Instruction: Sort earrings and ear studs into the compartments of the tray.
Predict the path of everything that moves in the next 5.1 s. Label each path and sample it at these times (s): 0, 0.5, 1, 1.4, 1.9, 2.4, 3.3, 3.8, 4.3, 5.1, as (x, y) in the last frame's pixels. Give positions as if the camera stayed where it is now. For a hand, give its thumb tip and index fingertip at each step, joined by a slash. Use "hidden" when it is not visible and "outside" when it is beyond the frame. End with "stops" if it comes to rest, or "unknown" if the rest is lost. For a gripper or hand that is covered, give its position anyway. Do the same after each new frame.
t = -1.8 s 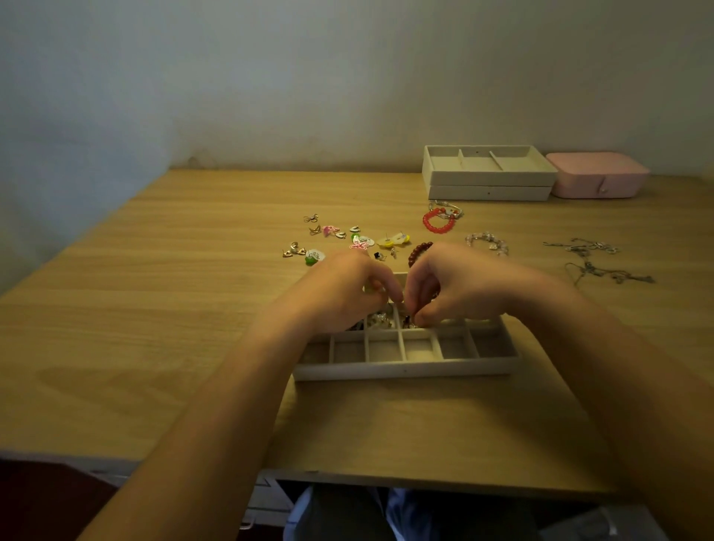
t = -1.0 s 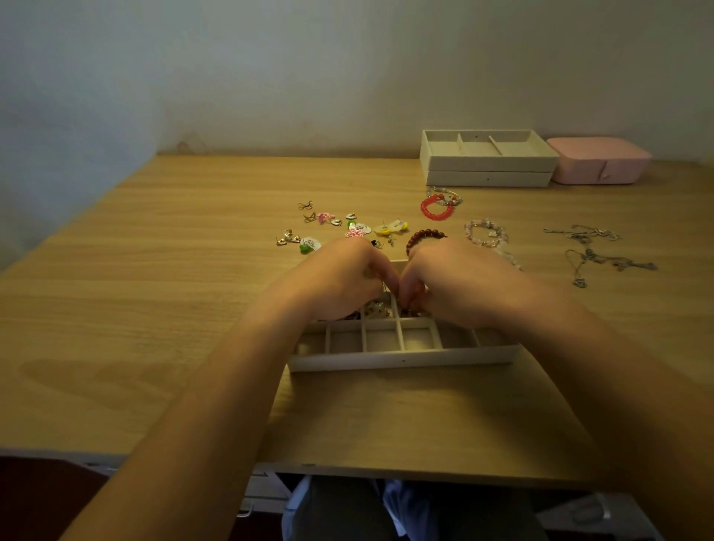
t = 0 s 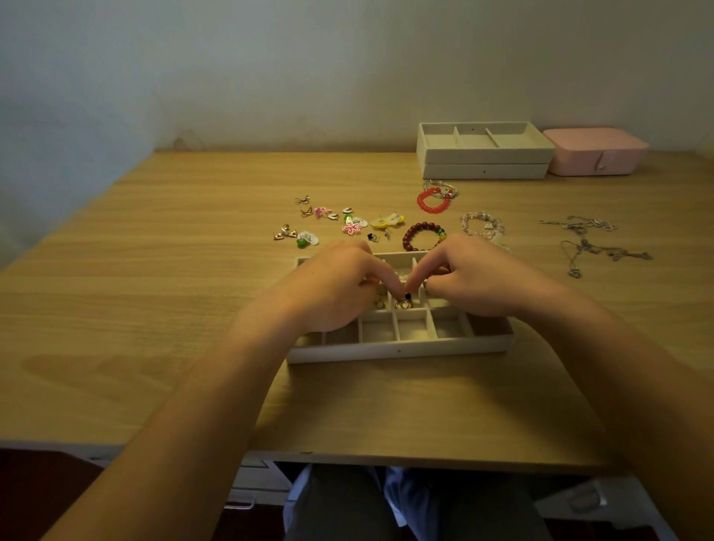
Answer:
small black stud earring: (371, 236) (371, 236) (371, 236) (371, 236) (371, 236) (371, 236) (371, 236) (371, 236) (371, 237) (394, 220)
left hand: (379, 282)/(412, 291) (381, 282)/(418, 294) (378, 277)/(412, 279) (385, 279)/(417, 284) (384, 281)/(417, 283) (401, 279)/(407, 285) (396, 272)/(400, 278) (356, 247)/(369, 252) (347, 207)/(360, 207) (400, 214)/(397, 206)
right hand: (421, 279)/(394, 288) (422, 285)/(391, 290) (423, 286)/(396, 288) (427, 274)/(411, 279) (426, 275)/(411, 278) (422, 276)/(406, 283) (424, 278)/(408, 283) (419, 257)/(399, 264) (367, 227)/(366, 224) (392, 215)/(392, 212)

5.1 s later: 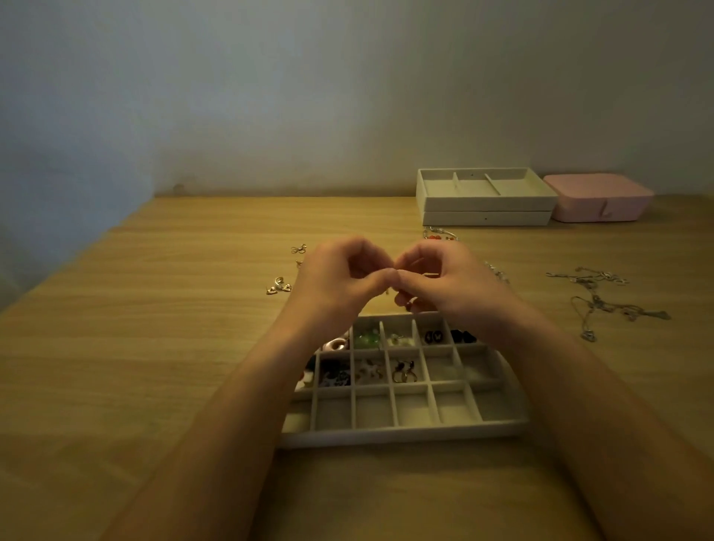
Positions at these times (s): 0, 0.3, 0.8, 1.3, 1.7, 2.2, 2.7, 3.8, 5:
small black stud earring: (392, 280) (404, 274) (415, 279) (443, 353) (419, 377) stops
small black stud earring: (386, 293) (386, 293) (386, 293) (386, 293) (386, 293) (386, 293) (386, 293) hidden (405, 277)
left hand: (398, 276)/(395, 267) (399, 279)/(397, 270) (405, 297)/(407, 295) (407, 339)/(410, 339) (389, 344)/(393, 344) (389, 344)/(392, 344) (389, 344)/(392, 342) (395, 275)/(375, 280) (414, 278)/(400, 276)
right hand: (390, 277)/(389, 273) (412, 277)/(396, 265) (420, 277)/(411, 269) (438, 349)/(435, 333) (409, 363)/(418, 354) (407, 356)/(413, 358) (418, 345)/(410, 345) (437, 260)/(429, 259) (405, 273)/(404, 281)

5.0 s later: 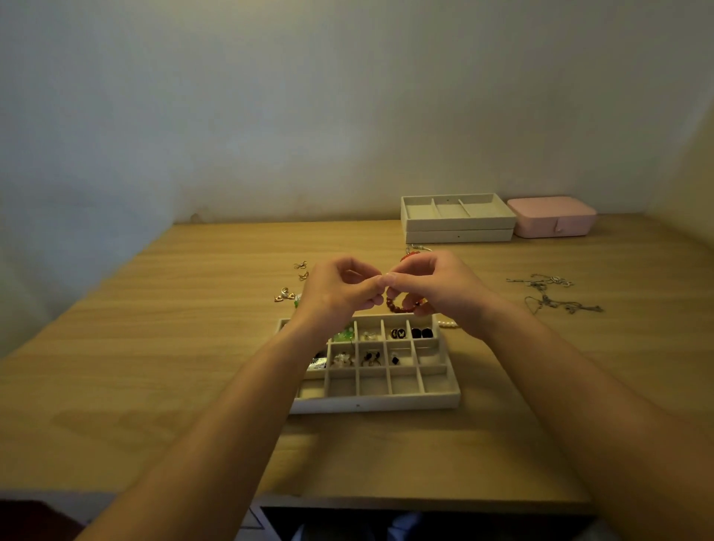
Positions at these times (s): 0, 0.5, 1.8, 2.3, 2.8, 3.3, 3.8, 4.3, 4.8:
small black stud earring: (384, 279) (388, 292) (388, 308) (403, 352) (407, 357) stops
left hand: (390, 279)/(380, 279) (389, 296)/(384, 287) (387, 309)/(377, 296) (378, 320)/(380, 314) (381, 324)/(388, 322) (374, 324)/(390, 327) (376, 335)/(402, 342) (378, 334)/(402, 343) (371, 334)/(399, 338)
right hand: (383, 275)/(384, 282) (385, 285)/(382, 297) (388, 304)/(382, 301) (401, 344)/(393, 346) (398, 343)/(391, 347) (399, 328)/(394, 332) (402, 343)/(393, 349) (404, 342)/(393, 350) (411, 337)/(394, 345)

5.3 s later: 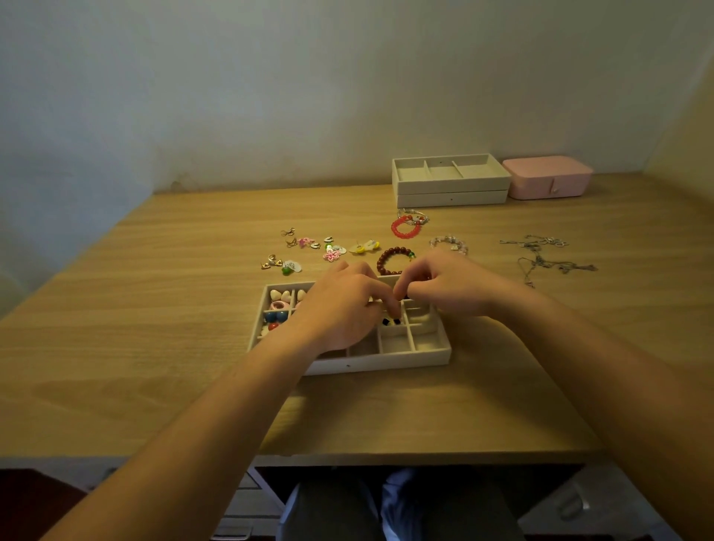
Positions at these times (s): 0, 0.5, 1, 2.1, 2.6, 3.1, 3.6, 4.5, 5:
pink flower earring: (331, 257) (331, 257) (331, 257) (331, 257) (331, 257) (331, 257) (328, 261) (344, 239) (344, 236)
left hand: (386, 299)/(406, 307) (387, 301)/(402, 314) (384, 296)/(405, 297) (374, 296)/(391, 312) (353, 284)/(371, 297) (305, 275)/(322, 278) (299, 227)/(315, 224) (343, 237)/(342, 229) (338, 235)/(343, 223)
right hand: (399, 288)/(387, 300) (398, 289)/(385, 299) (398, 289)/(384, 297) (398, 300)/(391, 316) (388, 284)/(381, 298) (350, 258)/(344, 264) (320, 256)/(325, 249) (347, 235)/(340, 238) (348, 237)/(342, 235)

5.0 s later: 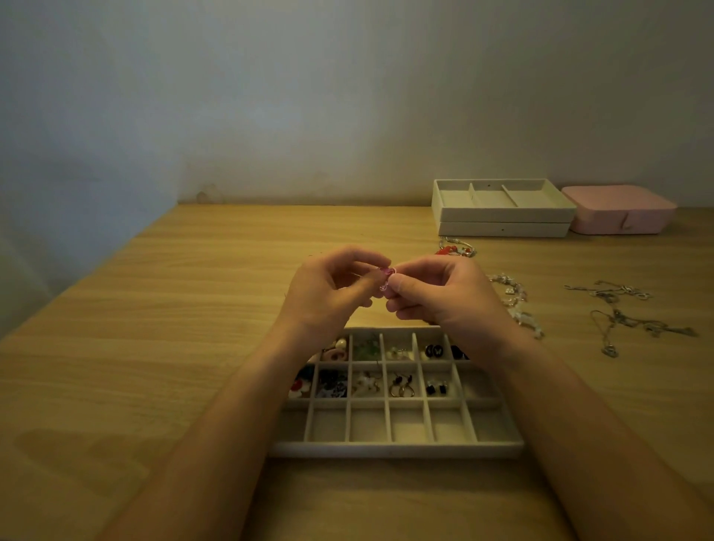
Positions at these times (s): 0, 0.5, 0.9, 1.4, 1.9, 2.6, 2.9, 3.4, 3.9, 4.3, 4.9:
pink flower earring: (388, 280) (390, 294) (388, 292) (401, 259) (460, 283) (482, 300) (473, 325) (476, 341) (481, 373) (477, 381) (478, 381)
left hand: (381, 277)/(388, 263) (382, 280)/(387, 276) (378, 279)/(384, 279) (387, 257)/(393, 257) (435, 292)/(448, 285) (474, 314)/(469, 294) (476, 333)/(480, 308) (466, 335)/(453, 303) (468, 356)/(468, 326) (465, 353)/(466, 329) (475, 356)/(477, 341)
right hand: (394, 281)/(386, 277) (391, 291)/(388, 281) (388, 299)/(384, 285) (408, 258)/(403, 256) (469, 289)/(454, 278) (487, 292)/(479, 274) (471, 330)/(463, 308) (484, 345)/(476, 328) (488, 364)/(484, 367) (473, 366)/(473, 371) (489, 375)/(492, 393)

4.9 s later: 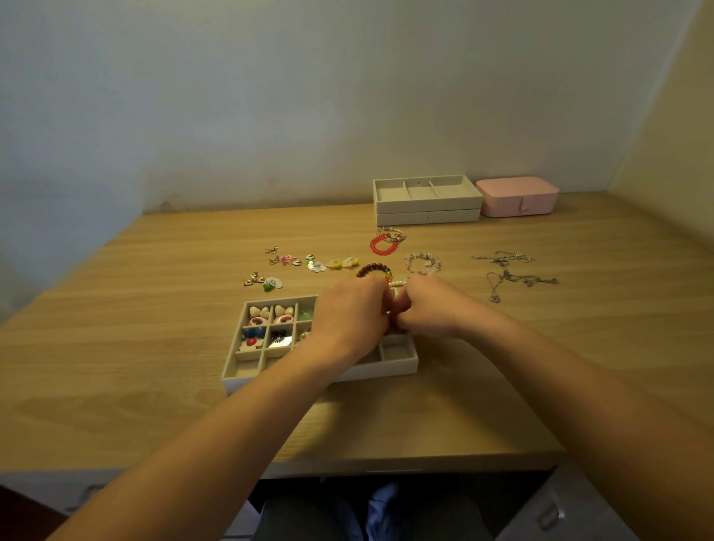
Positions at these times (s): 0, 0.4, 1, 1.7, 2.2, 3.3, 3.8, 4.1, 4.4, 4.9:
pink flower earring: hidden hidden hidden (285, 258) (289, 258) (353, 250) (356, 259) (358, 265) (363, 276) (371, 284)
left hand: (387, 306)/(390, 296) (386, 308)/(390, 293) (350, 292)/(356, 290) (271, 263)/(276, 258) (284, 251)/(287, 252) (344, 264)/(353, 257) (348, 258)/(355, 258) (347, 260)/(354, 256) (364, 267)/(361, 256) (380, 271)/(376, 255)
right hand: (400, 320)/(400, 331) (405, 310)/(384, 316) (398, 314)/(376, 326) (327, 255)/(309, 255) (322, 232)/(311, 233) (361, 249)/(353, 243) (365, 259)/(359, 253) (366, 265)/(363, 262) (362, 278)/(364, 265) (374, 268)/(376, 263)

